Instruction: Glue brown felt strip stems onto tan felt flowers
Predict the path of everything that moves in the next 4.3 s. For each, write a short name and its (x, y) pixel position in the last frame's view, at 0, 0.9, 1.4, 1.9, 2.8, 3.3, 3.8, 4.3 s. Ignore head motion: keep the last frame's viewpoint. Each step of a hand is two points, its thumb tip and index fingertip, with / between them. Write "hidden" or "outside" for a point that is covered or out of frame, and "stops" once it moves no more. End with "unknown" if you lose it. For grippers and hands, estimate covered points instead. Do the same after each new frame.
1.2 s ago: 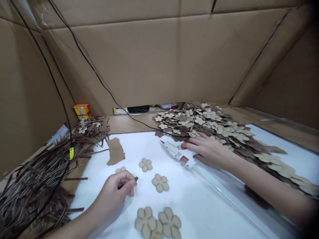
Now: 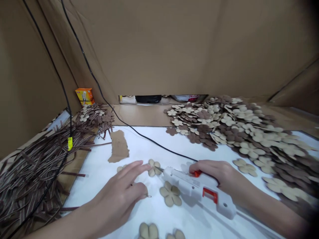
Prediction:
brown felt strip: (149, 196) (146, 197) (147, 197) (148, 198) (147, 196) (146, 196) (144, 194) (136, 207)
white hot glue gun with red trigger: (200, 189) (200, 199) (201, 200) (203, 200) (204, 200) (193, 167) (199, 132) (190, 161)
small tan felt flower: (154, 168) (152, 173) (152, 173) (152, 173) (151, 173) (152, 174) (148, 177) (143, 187)
left hand: (139, 191)/(146, 197) (128, 193)/(146, 201) (133, 193)/(146, 199) (130, 194)/(144, 199) (132, 194)/(145, 199) (131, 193)/(146, 199) (139, 194)/(145, 200) (132, 207)/(140, 208)
right hand: (195, 177)/(191, 175) (197, 178)/(189, 181) (197, 179)/(188, 181) (195, 179)/(189, 181) (197, 179)/(193, 185) (191, 173)/(195, 177) (201, 143)/(194, 137) (220, 162)/(194, 152)

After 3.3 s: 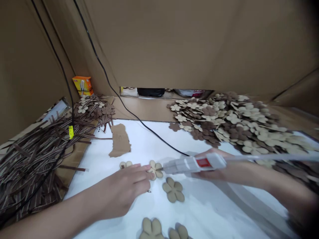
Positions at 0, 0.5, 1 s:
brown felt strip: (149, 191) (147, 190) (140, 203)
white hot glue gun with red trigger: (197, 164) (206, 129) (193, 158)
small tan felt flower: (156, 170) (153, 174) (148, 184)
left hand: (134, 188)/(148, 195) (142, 191)/(148, 196) (136, 204)/(144, 204)
right hand: (195, 170)/(199, 173) (209, 140)/(199, 133) (224, 160)/(198, 148)

